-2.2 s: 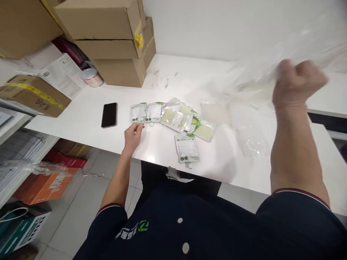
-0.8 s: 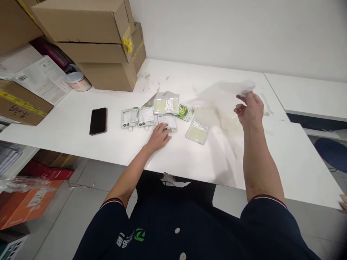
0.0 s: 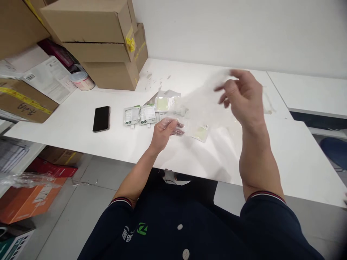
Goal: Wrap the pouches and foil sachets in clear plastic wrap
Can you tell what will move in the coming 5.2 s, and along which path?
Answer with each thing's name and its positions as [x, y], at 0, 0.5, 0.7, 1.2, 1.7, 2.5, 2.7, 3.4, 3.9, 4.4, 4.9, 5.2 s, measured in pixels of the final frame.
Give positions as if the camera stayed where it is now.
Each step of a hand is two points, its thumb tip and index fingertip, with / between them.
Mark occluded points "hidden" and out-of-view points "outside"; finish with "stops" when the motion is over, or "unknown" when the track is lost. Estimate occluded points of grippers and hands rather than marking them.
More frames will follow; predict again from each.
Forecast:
bubble wrap sheet: [198, 108] [165, 152] [166, 149] [170, 148] [181, 154] [177, 149] [167, 140] [171, 139] [173, 139] [176, 135] [173, 130] [173, 131]
foil sachet with pale green label: [200, 131] [200, 131] [197, 129] [209, 135] [236, 123] [198, 161] [195, 154] [184, 151] [184, 148] [188, 155] [183, 140] [182, 139]
left hand: [178, 120]/[177, 124] [144, 153]/[144, 157] [142, 155]/[132, 146] [146, 146]/[142, 136] [156, 144]/[164, 136] [172, 124]/[172, 124] [165, 107]/[162, 109] [171, 165]/[172, 162] [165, 160]/[174, 157] [167, 152]/[171, 151] [169, 145]/[178, 138] [167, 146]/[179, 137]
right hand: [218, 88]/[223, 72] [184, 141]/[176, 132] [186, 136]/[184, 126] [206, 146]/[202, 135] [240, 134]/[238, 132] [210, 158]/[205, 157] [206, 153]/[203, 152] [194, 152]/[198, 141] [201, 151]/[195, 148] [199, 157]/[192, 153] [192, 137]/[195, 139] [187, 146]/[186, 135]

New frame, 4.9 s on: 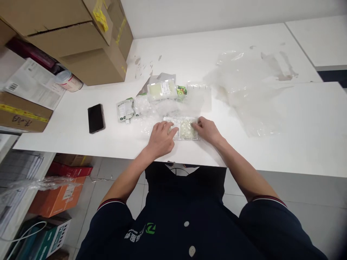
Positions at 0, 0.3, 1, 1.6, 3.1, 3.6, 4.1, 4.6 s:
bubble wrap sheet: [168, 119] [169, 121] [173, 134] [171, 135] hidden [114, 132] stops
foil sachet with pale green label: [181, 129] [180, 128] [185, 136] [181, 139] hidden [115, 132] [112, 135] [112, 135]
clear plastic sheet: hidden hidden hidden hidden hidden [245, 95] [246, 27] [162, 130]
left hand: [167, 137]/[176, 127] [165, 138]/[178, 126] [169, 136]/[177, 129] [165, 144]/[177, 133] unknown
right hand: [193, 124]/[197, 125] [188, 135]/[185, 123] [197, 135]/[205, 142] [180, 135]/[182, 124] [148, 138]/[147, 135] [235, 90]/[237, 84] [283, 54]/[264, 70] [180, 126]/[175, 130]

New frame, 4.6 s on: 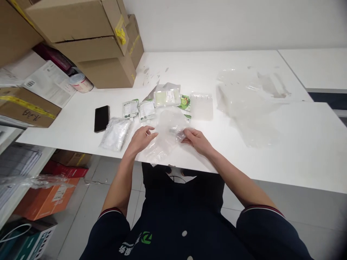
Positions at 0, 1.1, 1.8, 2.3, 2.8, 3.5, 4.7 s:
green and white spout pouch: [179, 123] [171, 126] [272, 134] [162, 134] [161, 151] [158, 138] [156, 142]
clear plastic sheet: [165, 134] [156, 103] [177, 132] [168, 138] [168, 138] [162, 132] [162, 141]
left hand: [159, 134]/[156, 131] [137, 95]/[137, 99] [176, 145]/[180, 147] [159, 166]/[163, 157] [155, 163]/[155, 160] [147, 130]/[148, 136] [153, 142]/[145, 134]
right hand: [183, 130]/[178, 134] [178, 128]/[167, 122] [279, 137]/[272, 134] [174, 139]/[166, 133] [166, 163]/[160, 153] [177, 128]/[176, 120] [168, 135]/[169, 132]

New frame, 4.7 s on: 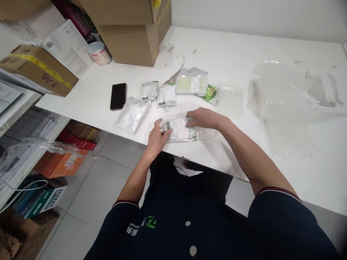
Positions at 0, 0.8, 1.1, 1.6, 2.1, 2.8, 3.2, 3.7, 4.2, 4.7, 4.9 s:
green and white spout pouch: [179, 130] [181, 136] [185, 142] [168, 137] [154, 120] [157, 122] stops
clear plastic sheet: [189, 130] [193, 124] [191, 131] [170, 136] [154, 121] [157, 120] stops
clear plastic bag with printed marks: hidden hidden hidden hidden hidden hidden [198, 117] [185, 131] [201, 135] [201, 134] [198, 130]
folded translucent plastic bag: [230, 102] [230, 102] [230, 102] [230, 102] [230, 102] [230, 102] [230, 102] [230, 102] [230, 102] [233, 96] [255, 96]
left hand: [171, 130]/[162, 120] [190, 123]/[177, 122] [195, 127]/[188, 123] [169, 119]/[165, 116] [163, 127]/[162, 116] [185, 124]/[183, 117] [186, 115]/[184, 119] [166, 114]/[166, 114] [194, 134]/[188, 113] [166, 127]/[169, 119] [165, 133]/[171, 131]
right hand: [187, 125]/[188, 121] [189, 136]/[185, 127] [192, 127]/[196, 109] [168, 128]/[167, 124] [175, 117]/[173, 113] unknown

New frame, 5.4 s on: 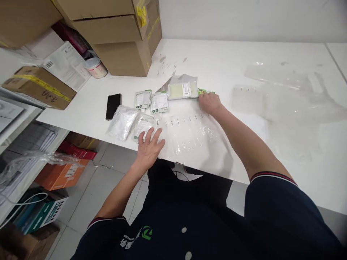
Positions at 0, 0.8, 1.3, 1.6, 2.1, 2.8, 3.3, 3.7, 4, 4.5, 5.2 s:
green and white spout pouch: [205, 95] [216, 130] [183, 147] [185, 149] [184, 149] [183, 146] [179, 131] [180, 133] [185, 143] [178, 127] [183, 141]
clear plastic bag with printed marks: [190, 134] [191, 133] [190, 135] [189, 137] [189, 133] [186, 131] [181, 124] [182, 126] [185, 132] [179, 125] [183, 131]
left hand: [153, 144]/[163, 143] [174, 155]/[178, 148] [168, 156]/[171, 156] [172, 157]/[175, 156] [175, 151]/[176, 150] [172, 153]/[178, 151] [169, 123]/[169, 123] [172, 128]/[171, 131] [178, 149]/[178, 140] [175, 127]/[169, 118] [184, 128]/[179, 119]
right hand: [200, 100]/[201, 96] [225, 119]/[221, 123] [188, 137]/[187, 139] [188, 139]/[185, 137] [199, 164]/[191, 147] [198, 157]/[189, 149] [187, 122]/[189, 121] [195, 140]/[187, 131] [202, 139]/[193, 139] [182, 119]/[184, 110] [197, 128]/[194, 119]

